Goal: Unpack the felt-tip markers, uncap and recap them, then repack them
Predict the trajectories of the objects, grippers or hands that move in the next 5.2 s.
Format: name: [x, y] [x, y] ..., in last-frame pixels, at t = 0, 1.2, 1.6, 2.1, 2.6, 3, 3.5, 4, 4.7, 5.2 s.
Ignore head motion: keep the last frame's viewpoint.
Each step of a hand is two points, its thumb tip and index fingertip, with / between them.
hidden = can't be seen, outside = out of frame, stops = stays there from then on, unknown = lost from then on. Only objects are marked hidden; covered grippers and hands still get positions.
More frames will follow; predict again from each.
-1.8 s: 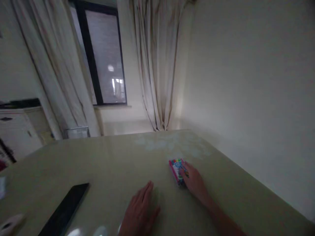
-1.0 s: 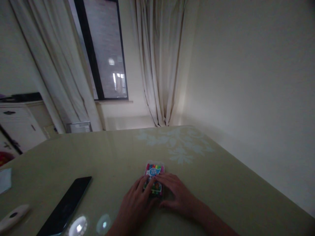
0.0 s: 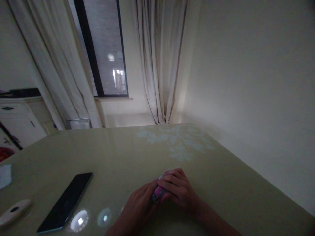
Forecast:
clear plastic marker case: [161, 187] [160, 178] [165, 180] [169, 184] stops
pink marker: hidden hidden [146, 173] [151, 175] [152, 184] [153, 186] [136, 179] [122, 173] [133, 180] [133, 180]
light green marker: hidden hidden [149, 175] [155, 179] [156, 187] [156, 187] [146, 192] [119, 171] [115, 180] [115, 180]
yellow marker: hidden hidden [152, 176] [159, 183] [160, 187] [160, 187] [138, 177] [117, 168] [113, 177] [113, 177]
orange marker: hidden hidden [155, 178] [162, 183] [163, 185] stops
light blue marker: hidden hidden [158, 179] [165, 182] [167, 187] stops
dark red marker: hidden hidden [161, 180] [169, 182] [171, 188] stops
magenta marker: hidden hidden [167, 181] [175, 185] [176, 189] stops
dark purple marker: hidden hidden [170, 182] hidden hidden hidden [180, 190] stops
dark blue marker: hidden hidden [178, 181] [179, 176] [180, 171] stops
dark green marker: hidden hidden [181, 181] [182, 176] [183, 172] stops
brown marker: hidden hidden [185, 181] [186, 178] [188, 175] stops
right hand: [162, 199]/[155, 183] [174, 166]/[172, 158] [182, 159]/[179, 155] [168, 163]/[164, 164] [150, 165]/[152, 173] [148, 165]/[151, 172] [141, 166]/[146, 173] [159, 166]/[161, 171] [152, 171]/[157, 172] [155, 169]/[158, 171]

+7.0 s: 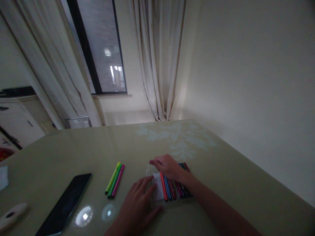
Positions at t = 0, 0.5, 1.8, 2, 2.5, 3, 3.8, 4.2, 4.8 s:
orange marker: [163, 184] [163, 183] [148, 185] [145, 184] [140, 175] [123, 172] [116, 181] stops
light blue marker: [167, 186] [167, 185] hidden hidden hidden [121, 169] [122, 180] stops
dark red marker: [171, 186] [172, 187] hidden hidden hidden hidden [122, 185] stops
magenta marker: [178, 188] [178, 188] [178, 188] [178, 188] [178, 188] [178, 188] [178, 188] [176, 184] [180, 178]
dark purple marker: [183, 186] [183, 186] [183, 186] [183, 186] [183, 186] [183, 186] [183, 186] [183, 183] [185, 179]
black marker: hidden hidden hidden hidden hidden [182, 181] [182, 181] [183, 184] [189, 180]
left hand: [159, 208]/[158, 187] [158, 206]/[158, 186] [154, 185]/[156, 189] [153, 183]/[154, 187] [140, 177]/[141, 181] [123, 175]/[123, 175] [159, 203]/[163, 189] stops
right hand: [149, 160]/[158, 171] [150, 159]/[160, 169] [142, 168]/[150, 175] [142, 168]/[148, 175] [150, 158]/[151, 159] [167, 155]/[170, 163] [167, 157]/[169, 165] [164, 163]/[170, 170] [165, 152]/[175, 162]

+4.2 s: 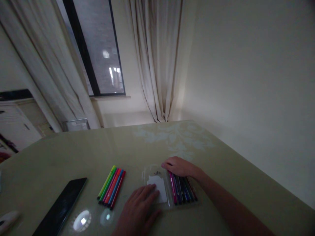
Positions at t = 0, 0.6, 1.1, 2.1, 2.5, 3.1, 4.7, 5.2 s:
magenta marker: [173, 187] [172, 185] [145, 201] [127, 175] [124, 190] stops
dark purple marker: [178, 187] [181, 183] [162, 180] [124, 174] [119, 192] stops
black marker: [181, 187] [185, 185] [162, 181] [121, 174] [116, 193] stops
dark blue marker: [185, 188] [185, 188] [185, 188] [185, 188] [181, 187] [181, 186] [153, 224] [102, 170]
dark green marker: [188, 188] [188, 188] [188, 188] [188, 188] [185, 187] [186, 186] hidden [100, 169]
brown marker: [192, 188] [192, 188] [192, 188] [192, 188] [190, 187] [190, 185] hidden [98, 170]
left hand: [156, 209]/[159, 193] [155, 209]/[159, 194] [159, 204]/[154, 179] [132, 187]/[133, 177] [157, 208]/[161, 196] [157, 207]/[160, 197] [162, 221]/[168, 209] [106, 172]/[104, 173]
right hand: [162, 166]/[167, 172] [161, 155]/[172, 164] [144, 179]/[150, 188] [171, 165]/[176, 169] [169, 165]/[176, 169] [163, 162]/[174, 168] [147, 203]/[152, 215] [146, 174]/[144, 161]

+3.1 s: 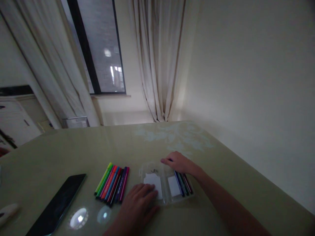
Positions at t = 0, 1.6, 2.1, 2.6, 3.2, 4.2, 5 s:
clear plastic marker case: [165, 184] [165, 184] [165, 184] [164, 186] [165, 181] [181, 170] [190, 167]
yellow marker: [103, 178] [103, 178] [103, 178] [103, 178] [108, 169] [104, 176] [104, 176]
orange marker: [109, 182] [109, 182] [109, 182] [109, 182] [114, 171] hidden [110, 177]
magenta marker: [124, 184] [124, 184] [124, 184] [124, 184] [124, 184] [128, 174] [137, 180]
dark blue marker: [179, 182] [152, 215] [102, 166] [103, 167] [105, 168] [98, 180] [98, 180]
dark green marker: [184, 182] hidden [100, 165] hidden hidden [97, 179] [97, 179]
brown marker: [188, 182] hidden [97, 167] [97, 171] [96, 176] [93, 180] [93, 180]
magenta marker cap: hidden hidden hidden hidden hidden [131, 167] [161, 157]
left hand: [154, 205]/[158, 194] [159, 218]/[165, 206] [105, 169]/[103, 170] unknown
right hand: [161, 160]/[172, 167] [145, 198]/[150, 210] [145, 171]/[143, 159] [143, 181]/[144, 167] [147, 180]/[146, 163] [176, 174]/[174, 173] [158, 159]/[157, 161]

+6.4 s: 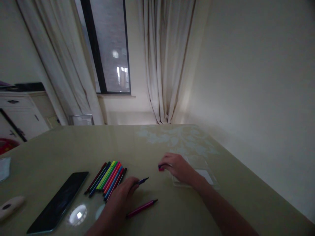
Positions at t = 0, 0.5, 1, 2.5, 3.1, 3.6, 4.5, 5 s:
light blue marker: [115, 183] [115, 183] [115, 183] [115, 183] [115, 183] [115, 183] [118, 171] [137, 181]
dark red marker: [118, 180] [118, 180] [118, 180] [118, 180] [118, 180] [137, 181] [132, 194] [132, 194]
dark purple marker: [137, 184] [139, 197] [138, 201] stops
black marker: [122, 177] [122, 177] [130, 183] [130, 182] [138, 196] stops
dark purple marker cap: [161, 166] [161, 173] stops
black marker cap: [125, 170] [125, 170] [139, 176] [164, 156] [161, 167] stops
dark red marker cap: hidden hidden hidden [122, 171] [122, 171] [145, 175] [161, 175] hidden
light blue marker cap: hidden hidden hidden [121, 169] [121, 169] [121, 169] [120, 168] [146, 177]
left hand: [138, 183]/[141, 186] [140, 193]/[141, 194] [130, 183]/[129, 186] [135, 178]/[134, 186] [134, 184]/[134, 189] [135, 183]/[134, 187] [123, 179]/[124, 179] [134, 183]/[135, 184]
right hand: [160, 167]/[156, 170] [163, 175]/[161, 174] [153, 176]/[150, 169] [161, 158]/[159, 159] [164, 165]/[159, 166] [144, 180]/[141, 173] [162, 176]/[161, 175] [144, 183]/[142, 175]

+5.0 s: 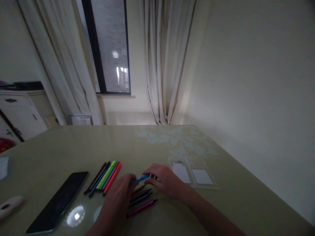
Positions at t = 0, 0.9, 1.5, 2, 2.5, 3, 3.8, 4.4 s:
pink marker: [111, 177] [111, 177] [111, 177] [111, 177] [111, 177] [123, 172] [125, 177] [122, 187]
orange marker: [112, 179] [112, 179] [119, 175] [138, 183] [128, 186] stops
light blue marker: [138, 180] [131, 186] [130, 190] stops
light blue marker cap: [146, 176] [162, 174] [161, 174] hidden hidden hidden [162, 173] hidden
orange marker cap: [120, 166] [120, 166] [125, 168] [155, 172] [162, 180] [162, 178] stops
pink marker cap: hidden hidden [119, 164] [119, 164] [119, 164] [132, 164] [165, 154] [154, 161]
left hand: [134, 183]/[135, 184] [135, 184]/[135, 186] [117, 177]/[116, 179] [137, 183]/[139, 186] [126, 178]/[127, 180] [121, 175]/[121, 177] [129, 176]/[129, 182] [112, 175]/[112, 175]
right hand: [145, 183]/[143, 175] [164, 174]/[161, 174] [161, 174]/[160, 172] [153, 172]/[150, 173] [161, 180]/[161, 179] [156, 177]/[155, 170] [161, 155]/[159, 153] [152, 163]/[151, 162]

